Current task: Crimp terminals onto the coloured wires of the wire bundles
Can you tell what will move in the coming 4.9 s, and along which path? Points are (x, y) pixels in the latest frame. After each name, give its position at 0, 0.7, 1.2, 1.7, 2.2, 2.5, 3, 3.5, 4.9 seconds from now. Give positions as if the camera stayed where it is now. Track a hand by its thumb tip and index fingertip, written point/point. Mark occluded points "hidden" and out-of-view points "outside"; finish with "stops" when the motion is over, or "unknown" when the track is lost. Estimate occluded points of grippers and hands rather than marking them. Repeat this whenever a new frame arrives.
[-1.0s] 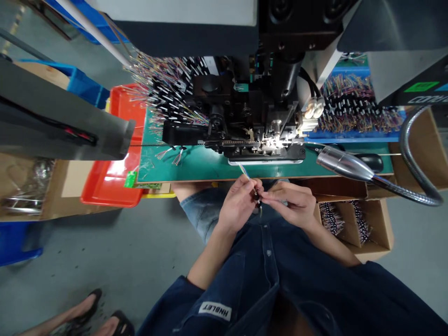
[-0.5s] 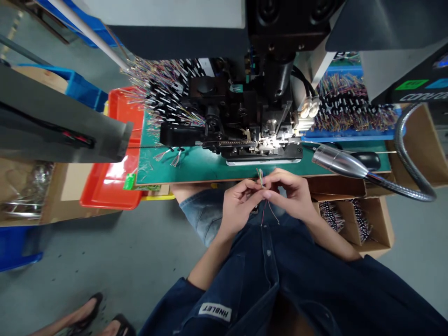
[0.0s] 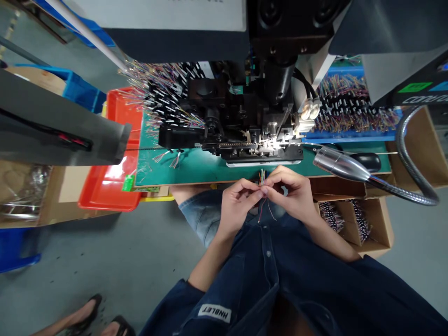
coloured wire bundle with black sleeve: (263, 196) (261, 196) (261, 195) (263, 195) (265, 193) (261, 189) (258, 182) stops
left hand: (265, 191)/(258, 192) (264, 189)/(257, 194) (264, 193)/(259, 198) (266, 195)/(259, 201) (269, 188)/(263, 192) (266, 181)/(259, 187) (259, 173)/(255, 177) (258, 166)/(256, 170) (262, 168)/(257, 175)
right hand: (260, 189)/(263, 188) (264, 185)/(259, 185) (268, 177)/(263, 175) (261, 187)/(259, 190) (265, 177)/(261, 180) (264, 175)/(257, 172) (262, 165)/(253, 167) (266, 152)/(259, 164) (266, 155)/(260, 166)

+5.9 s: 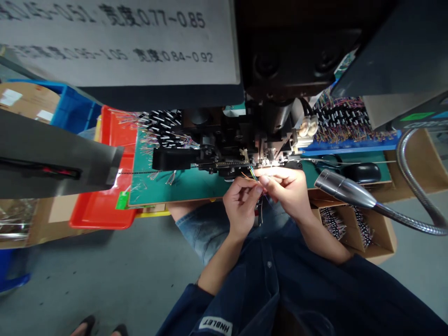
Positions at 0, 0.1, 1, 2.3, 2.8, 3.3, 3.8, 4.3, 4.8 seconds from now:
right hand: (257, 174)/(252, 180) (258, 175)/(252, 180) (263, 168)/(253, 176) (263, 167)/(258, 181) (263, 169)/(259, 181) (263, 167)/(257, 181) (258, 174)/(253, 181) (261, 173)/(256, 181) (264, 167)/(259, 184)

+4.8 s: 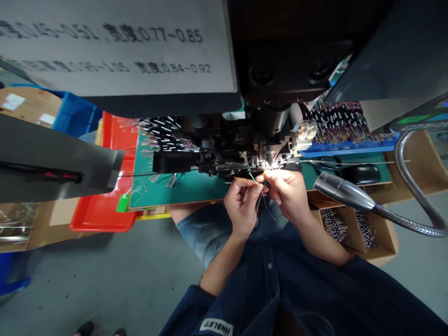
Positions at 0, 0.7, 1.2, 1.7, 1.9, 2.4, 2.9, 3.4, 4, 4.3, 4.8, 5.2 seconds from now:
right hand: (263, 169)/(259, 186) (257, 178)/(264, 187) (262, 172)/(258, 184) (264, 169)/(261, 185) (263, 167)/(256, 181) (263, 167)/(256, 181) (256, 183)/(256, 186) (263, 188)/(255, 187) (263, 174)/(258, 186) stops

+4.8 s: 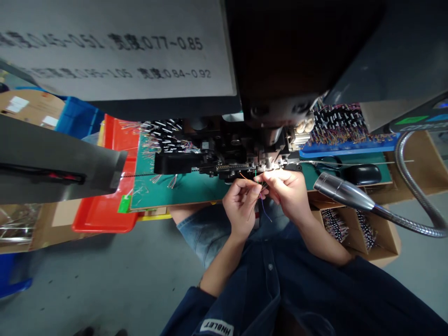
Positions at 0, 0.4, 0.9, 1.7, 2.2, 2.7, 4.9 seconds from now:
left hand: (260, 183)/(256, 189) (264, 184)/(259, 189) (262, 183)/(258, 188) (264, 186)/(259, 189) (265, 185)/(258, 188) (267, 189)/(260, 192) (237, 198)/(237, 197)
right hand: (261, 172)/(255, 182) (262, 173)/(259, 184) (263, 170)/(258, 183) (263, 172)/(257, 180) (263, 171)/(257, 179) (266, 180)/(259, 180) (337, 115)/(338, 116)

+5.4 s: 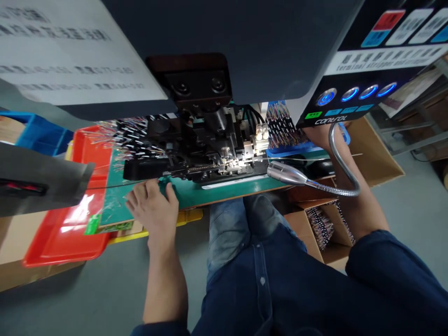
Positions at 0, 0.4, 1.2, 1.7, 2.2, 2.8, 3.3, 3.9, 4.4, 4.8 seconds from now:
coloured wire bundle with black sleeve: (150, 191) (162, 193) (227, 214) (230, 214) (233, 215) (236, 212) (233, 214) (234, 214) (231, 215) (228, 206)
left hand: (170, 186)/(162, 181) (168, 190)/(168, 189) (220, 210)/(229, 203) (225, 198)/(232, 197) (234, 204)/(231, 203) (246, 204)/(239, 205) (241, 202)/(239, 207) (246, 206)/(242, 208) (245, 203)/(240, 208) (241, 197)/(236, 202)

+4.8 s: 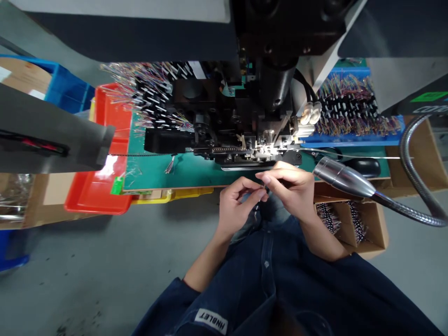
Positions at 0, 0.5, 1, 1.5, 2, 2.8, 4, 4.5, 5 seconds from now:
coloured wire bundle with black sleeve: (260, 203) (258, 190) (258, 184) (259, 185) (256, 188) stops
left hand: (266, 189)/(259, 193) (259, 177)/(256, 180) (256, 172)/(254, 175) stops
right hand: (261, 176)/(255, 179) (258, 170)/(249, 173) (262, 157)/(256, 171) (259, 158)/(251, 168) (258, 160)/(253, 168) (261, 157)/(254, 165) (262, 157)/(254, 170) (259, 158)/(252, 166) (260, 157)/(253, 171)

